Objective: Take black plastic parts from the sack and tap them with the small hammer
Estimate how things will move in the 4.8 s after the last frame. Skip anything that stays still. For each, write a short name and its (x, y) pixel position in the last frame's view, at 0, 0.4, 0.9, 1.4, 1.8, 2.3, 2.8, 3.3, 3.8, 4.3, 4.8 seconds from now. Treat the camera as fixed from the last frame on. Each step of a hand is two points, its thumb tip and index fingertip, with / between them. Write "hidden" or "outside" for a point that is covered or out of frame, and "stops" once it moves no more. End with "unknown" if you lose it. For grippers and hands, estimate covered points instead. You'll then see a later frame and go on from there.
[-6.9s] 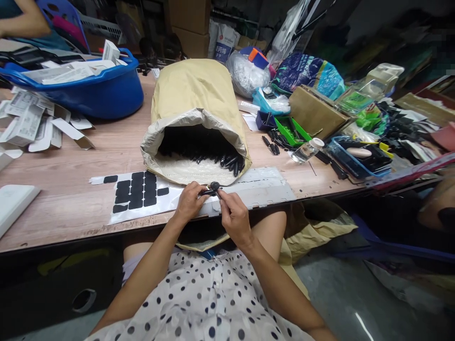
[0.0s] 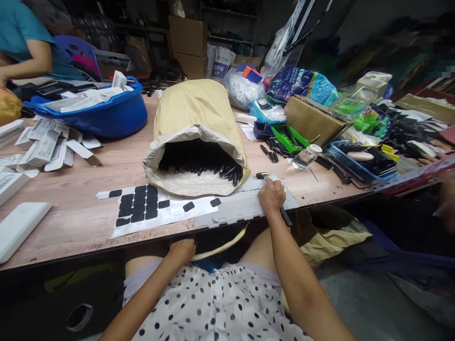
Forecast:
small hammer with black handle: (273, 192) (273, 192) (273, 193) (271, 189) (242, 197) (221, 213) (237, 201) (269, 190) stops
black plastic part: hidden hidden (185, 165) (209, 204) (209, 204) (208, 204) (209, 204) (211, 203) (218, 246) hidden hidden
right hand: (266, 186)/(265, 179) (266, 187)/(265, 179) (266, 187)/(265, 179) (267, 185)/(266, 178) (242, 199)/(236, 188) (221, 212)/(212, 202) (237, 201)/(231, 191) (265, 186)/(262, 179) stops

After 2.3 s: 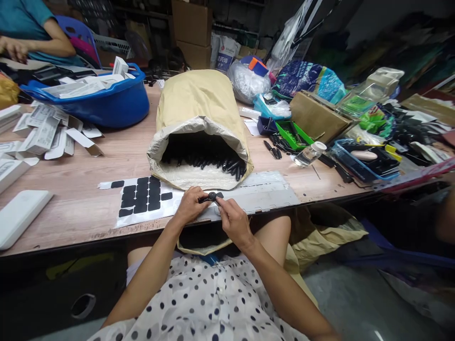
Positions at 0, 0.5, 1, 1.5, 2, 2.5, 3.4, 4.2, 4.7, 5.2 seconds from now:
small hammer with black handle: (223, 207) (239, 196) (270, 186) (270, 189) (271, 188) (270, 189) (270, 189) (270, 189) (255, 189) (222, 205)
black plastic part: (209, 198) (211, 198) (213, 197) (218, 239) hidden hidden hidden hidden hidden hidden
left hand: (209, 200)/(211, 200) (208, 201)/(210, 199) (208, 197)/(210, 199) (214, 237)/(217, 238) (203, 240)/(202, 241) (188, 146)/(179, 140) (199, 169)/(197, 163) (209, 199)/(209, 197) stops
right hand: (223, 206)/(214, 196) (239, 196)/(233, 186) (267, 181)/(263, 175) (264, 182)/(263, 175) (264, 182)/(263, 175) (264, 182)/(262, 175) (263, 182)/(263, 175) (264, 182)/(263, 175) (250, 188)/(247, 177) (222, 205)/(214, 195)

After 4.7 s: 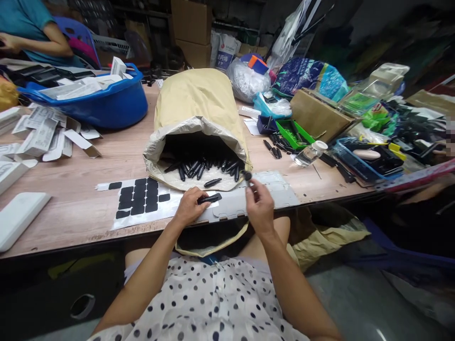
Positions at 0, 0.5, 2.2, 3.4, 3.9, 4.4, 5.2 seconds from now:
small hammer with black handle: (254, 190) (220, 207) (269, 188) (268, 181) (218, 209) (227, 205) (272, 189)
black plastic part: (213, 182) (213, 182) (213, 182) (210, 199) (208, 198) (208, 199) (220, 239)
left hand: (207, 202)/(208, 199) (208, 201)/(209, 200) (200, 237)/(191, 244) (206, 203)/(206, 200) (207, 203)/(205, 204) (206, 202)/(208, 201) (215, 240)/(219, 237)
right hand: (248, 189)/(246, 177) (220, 206)/(213, 196) (262, 180)/(261, 173) (263, 181)/(261, 171) (216, 208)/(208, 199) (226, 203)/(219, 195) (266, 180)/(264, 174)

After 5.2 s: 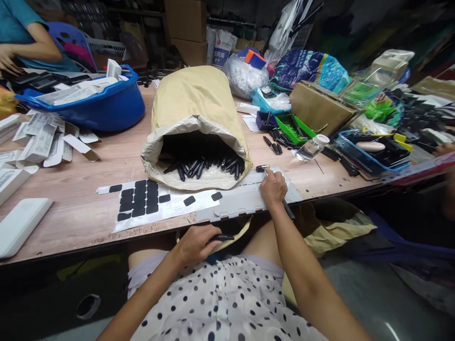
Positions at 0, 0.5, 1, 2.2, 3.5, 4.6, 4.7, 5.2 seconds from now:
small hammer with black handle: (273, 186) (273, 185) (272, 186) (222, 203) (270, 186) stops
black plastic part: hidden hidden (179, 173) (206, 197) (211, 198) hidden hidden hidden
left hand: (217, 239)/(221, 236) (212, 235)/(213, 235) (181, 179)/(178, 180) (208, 200)/(208, 199) (211, 201)/(210, 199) (178, 169)/(177, 164) (174, 168)/(173, 165) (202, 190)/(202, 188)
right hand: (267, 177)/(264, 171) (266, 178)/(265, 171) (265, 178)/(264, 171) (219, 203)/(211, 193) (263, 179)/(261, 171) stops

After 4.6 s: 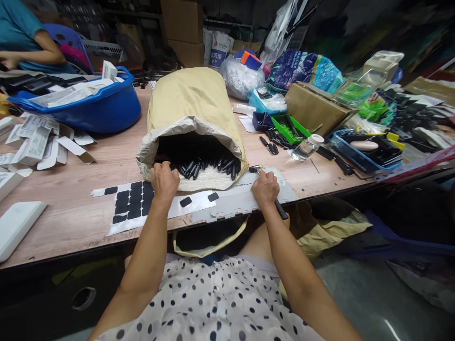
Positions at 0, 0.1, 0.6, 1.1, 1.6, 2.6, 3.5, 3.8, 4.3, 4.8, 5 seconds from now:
small hammer with black handle: (266, 187) (265, 186) (266, 186) (261, 182) (218, 207) (266, 186) (265, 188) (265, 188) (265, 188) (260, 180) (229, 197)
black plastic part: hidden hidden hidden hidden hidden hidden (197, 171) (196, 172) (199, 182) (208, 197) (207, 198)
left hand: (175, 170)/(173, 165) (171, 170)/(170, 166) (199, 191)/(199, 188) (205, 202)/(205, 199) (204, 201)/(205, 201) (206, 201)/(206, 198) (200, 242)/(199, 243) (201, 181)/(201, 176) (200, 184)/(199, 183) (206, 202)/(205, 198) (205, 201)/(204, 198)
right hand: (259, 179)/(258, 171) (259, 179)/(258, 171) (259, 179)/(258, 171) (255, 182)/(252, 170) (219, 205)/(209, 196) (260, 178)/(256, 171) (258, 179)/(256, 172) (258, 180)/(256, 172) (257, 179)/(255, 171) (255, 180)/(252, 169) (227, 196)/(220, 186)

